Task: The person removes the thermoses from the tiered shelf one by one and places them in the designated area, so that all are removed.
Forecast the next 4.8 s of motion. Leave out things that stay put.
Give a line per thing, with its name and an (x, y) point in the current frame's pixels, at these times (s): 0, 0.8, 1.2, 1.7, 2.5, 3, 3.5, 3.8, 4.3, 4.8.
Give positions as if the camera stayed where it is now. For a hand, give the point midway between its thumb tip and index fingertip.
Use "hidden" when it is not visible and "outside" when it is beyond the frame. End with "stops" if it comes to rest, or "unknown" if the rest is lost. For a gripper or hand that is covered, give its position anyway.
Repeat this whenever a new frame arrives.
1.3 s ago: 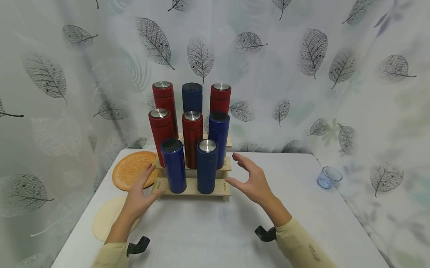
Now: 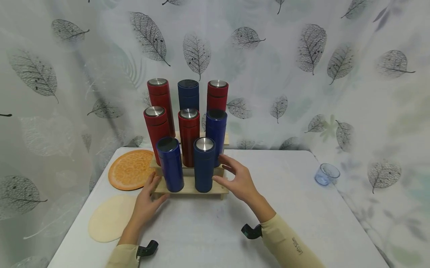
matte navy thermos with silver lid: (204, 166) (204, 166) (204, 166) (204, 166) (204, 166) (205, 166) (212, 165) (216, 163) (225, 159) (234, 158)
right hand: (218, 166) (212, 168) (209, 169) (208, 170) (208, 170) (209, 169) (215, 168) (220, 166) (229, 163) (238, 162)

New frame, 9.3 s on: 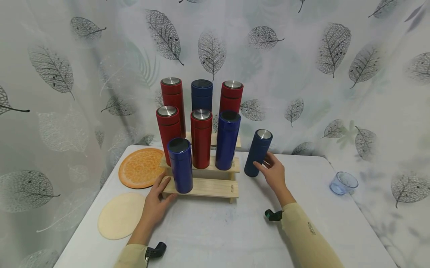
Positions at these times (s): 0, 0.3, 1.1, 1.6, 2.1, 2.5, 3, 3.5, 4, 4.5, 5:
right hand: (260, 156) (262, 156) (268, 156) (260, 157) (248, 160) (238, 164) (223, 168) (211, 169) (201, 169) (195, 169) (189, 168)

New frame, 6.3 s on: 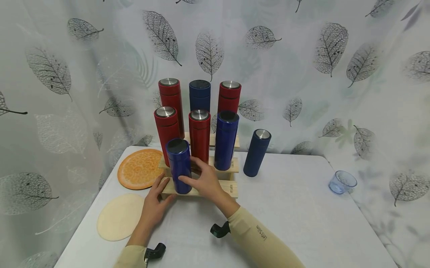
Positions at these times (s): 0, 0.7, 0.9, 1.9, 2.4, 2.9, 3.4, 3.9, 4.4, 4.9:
glossy blue thermos with black lid: (180, 167) (182, 166) (183, 166) (197, 164) (205, 163) (212, 162) (221, 163) (227, 162) (233, 161) (240, 159)
right hand: (184, 167) (185, 167) (187, 167) (200, 167) (208, 165) (216, 164) (224, 164) (231, 164) (237, 163) (243, 161)

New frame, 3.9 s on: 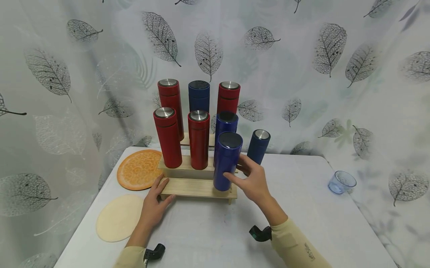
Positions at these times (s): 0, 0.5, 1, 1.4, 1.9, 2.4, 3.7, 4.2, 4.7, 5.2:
glossy blue thermos with black lid: (226, 162) (232, 161) (239, 159) (246, 157) (257, 153) (263, 152) (279, 151) (280, 151) (279, 151) (277, 154)
right hand: (230, 164) (236, 164) (243, 162) (250, 159) (260, 156) (267, 153) (282, 152) (284, 151) (283, 152) (282, 155)

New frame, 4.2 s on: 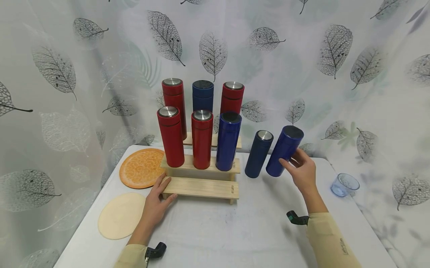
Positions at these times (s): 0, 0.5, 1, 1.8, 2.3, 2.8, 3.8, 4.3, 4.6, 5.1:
right hand: (287, 153) (286, 153) (285, 156) (283, 158) (284, 158) (284, 158) (288, 159) (295, 160) (296, 158) (290, 155)

